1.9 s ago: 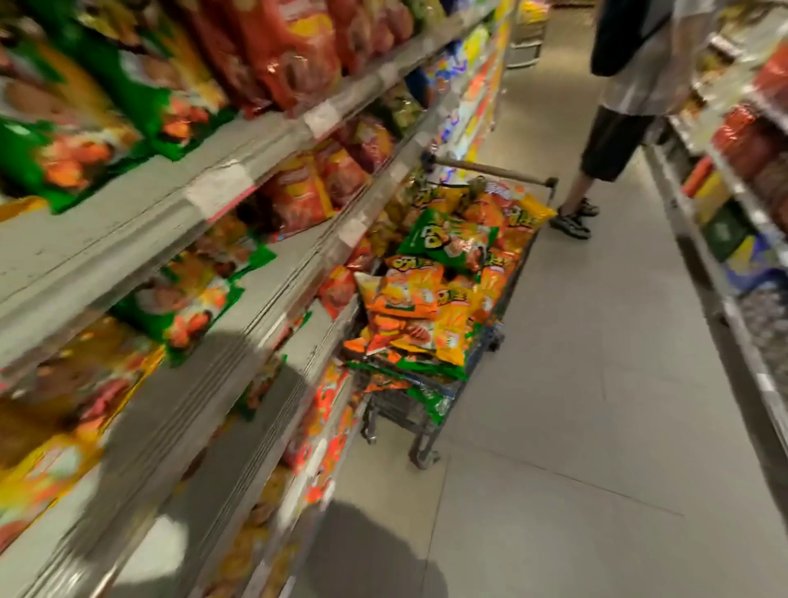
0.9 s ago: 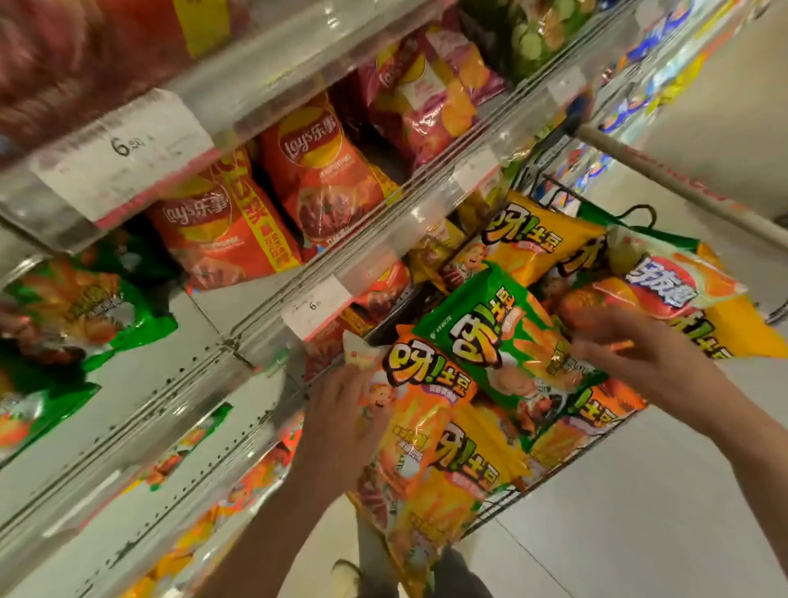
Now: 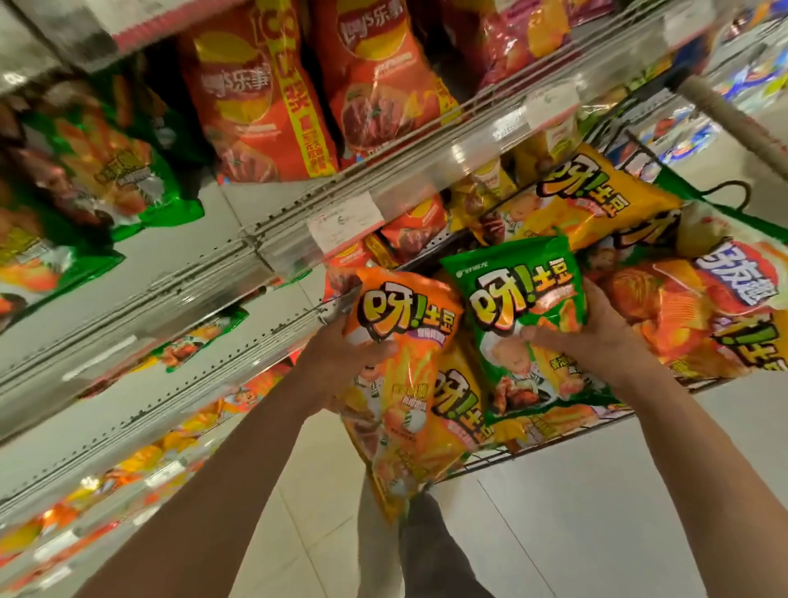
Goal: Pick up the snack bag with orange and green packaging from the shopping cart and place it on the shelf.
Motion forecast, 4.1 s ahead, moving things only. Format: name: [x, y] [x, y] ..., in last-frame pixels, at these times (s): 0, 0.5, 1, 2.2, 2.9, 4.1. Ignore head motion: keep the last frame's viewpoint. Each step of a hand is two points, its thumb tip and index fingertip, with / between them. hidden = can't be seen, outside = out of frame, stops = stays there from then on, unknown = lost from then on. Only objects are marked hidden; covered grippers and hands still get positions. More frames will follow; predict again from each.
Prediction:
orange potato stick bag: [400, 351] [204, 520] outside [151, 544] [175, 512] [102, 558]
green potato stick bag: [527, 327] [392, 459] outside [260, 320] [278, 306] [250, 311]
left hand: [396, 343]/[378, 320] [171, 548]/[146, 488] outside [120, 580]/[77, 565] [145, 542]/[108, 534] outside
right hand: [525, 339]/[553, 282] [383, 471]/[430, 380] outside [263, 298]/[255, 298] [285, 294]/[296, 282] [235, 378]/[244, 369]

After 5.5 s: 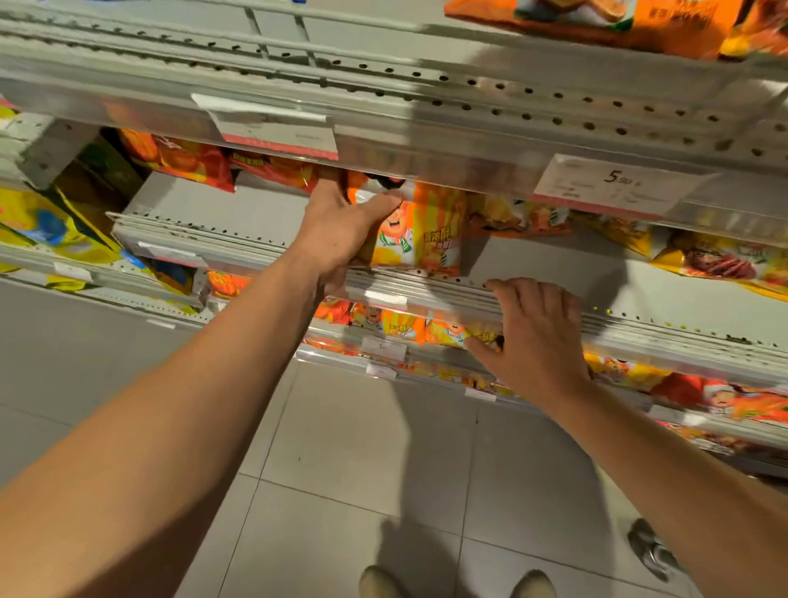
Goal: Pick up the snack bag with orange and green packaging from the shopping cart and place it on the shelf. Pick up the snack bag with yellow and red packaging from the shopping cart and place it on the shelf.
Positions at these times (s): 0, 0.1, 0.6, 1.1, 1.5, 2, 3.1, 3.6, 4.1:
left hand: [398, 202]/[377, 194] [403, 209]/[381, 206] [395, 203]/[383, 205] [393, 223]/[364, 196] [435, 285]/[421, 234] [611, 346]/[600, 285] outside outside unknown
right hand: [471, 340]/[499, 287] [469, 340]/[499, 288] [471, 334]/[506, 285] [472, 333]/[502, 285] [470, 336]/[504, 284] [638, 431]/[688, 355] unknown

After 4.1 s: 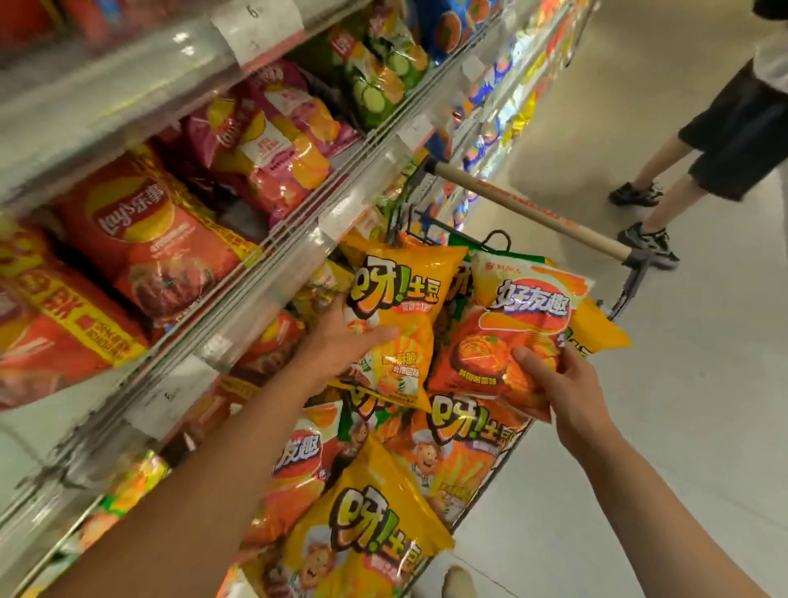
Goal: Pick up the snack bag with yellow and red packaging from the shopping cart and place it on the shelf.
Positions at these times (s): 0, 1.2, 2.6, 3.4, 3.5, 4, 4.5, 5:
yellow potato stick bag: [394, 321] outside hidden hidden hidden hidden hidden outside
red and cream chip bag: [511, 333] outside hidden hidden hidden hidden hidden hidden
left hand: [399, 328]/[367, 290] outside unknown
right hand: [517, 351]/[528, 335] outside unknown

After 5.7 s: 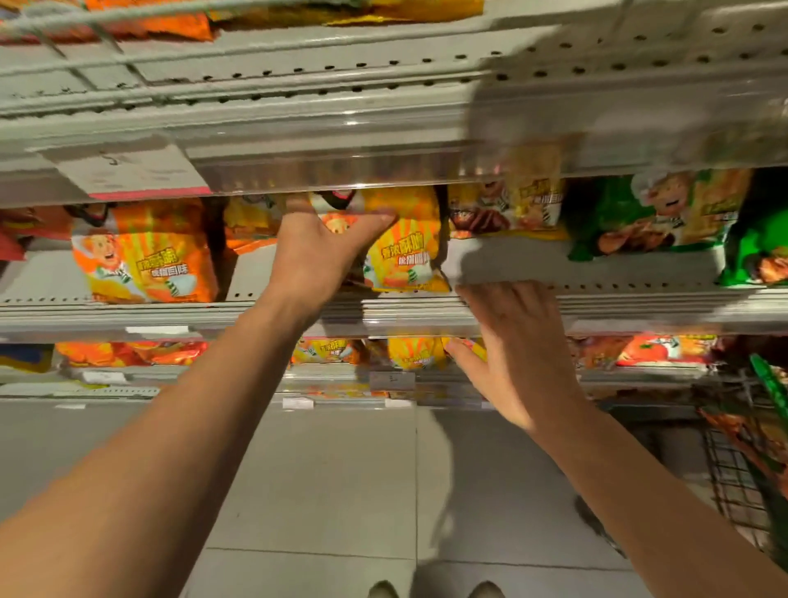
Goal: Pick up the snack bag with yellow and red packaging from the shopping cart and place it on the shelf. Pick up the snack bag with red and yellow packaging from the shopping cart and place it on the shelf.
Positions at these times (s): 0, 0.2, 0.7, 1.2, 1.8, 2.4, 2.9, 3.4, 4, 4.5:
left hand: [392, 215]/[381, 224] [387, 236]/[348, 235] [357, 203]/[343, 232] [373, 277]/[360, 225] outside outside outside outside unknown
right hand: [451, 345]/[468, 293] [440, 343]/[462, 284] [417, 348]/[431, 270] [426, 350]/[433, 274] outside outside outside outside unknown

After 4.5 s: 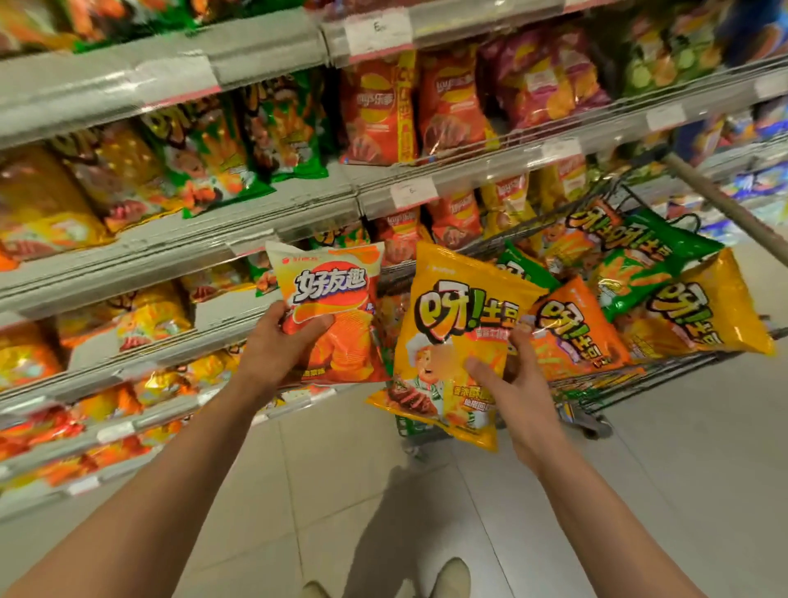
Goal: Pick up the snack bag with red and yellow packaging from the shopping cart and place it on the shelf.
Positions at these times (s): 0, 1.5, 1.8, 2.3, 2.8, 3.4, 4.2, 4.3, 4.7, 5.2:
red and cream chip bag: [330, 312] [71, 373] [99, 353] [95, 363] [82, 372] outside outside outside outside outside
large yellow potato stick bag: [456, 339] [205, 312] [211, 291] [215, 286] [212, 282] [180, 301] stops
left hand: [325, 318]/[308, 304] [96, 384]/[91, 379] [122, 369]/[117, 362] [117, 383]/[112, 374] [119, 386]/[116, 374] outside outside outside outside outside
right hand: [464, 360]/[499, 323] [220, 312]/[223, 303] [222, 273]/[222, 262] [225, 282]/[233, 268] [222, 285]/[233, 279] [129, 357]/[131, 332] outside outside outside outside

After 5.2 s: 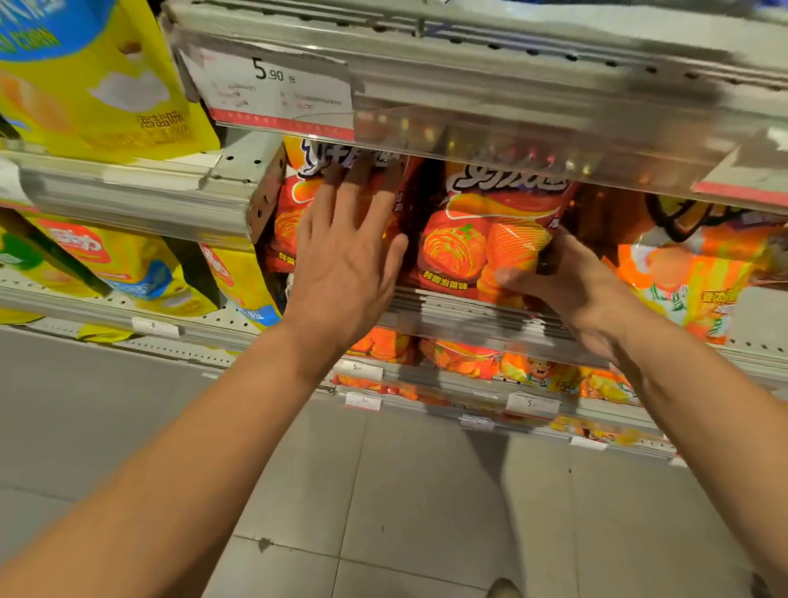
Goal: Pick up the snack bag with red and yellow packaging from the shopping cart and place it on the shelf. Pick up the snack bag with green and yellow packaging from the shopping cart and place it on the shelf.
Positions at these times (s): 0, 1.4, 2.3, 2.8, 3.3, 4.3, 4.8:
red and cream chip bag: [490, 232] outside hidden hidden hidden hidden hidden
left hand: [392, 232]/[375, 202] outside outside outside outside outside unknown
right hand: [491, 269]/[509, 226] outside unknown

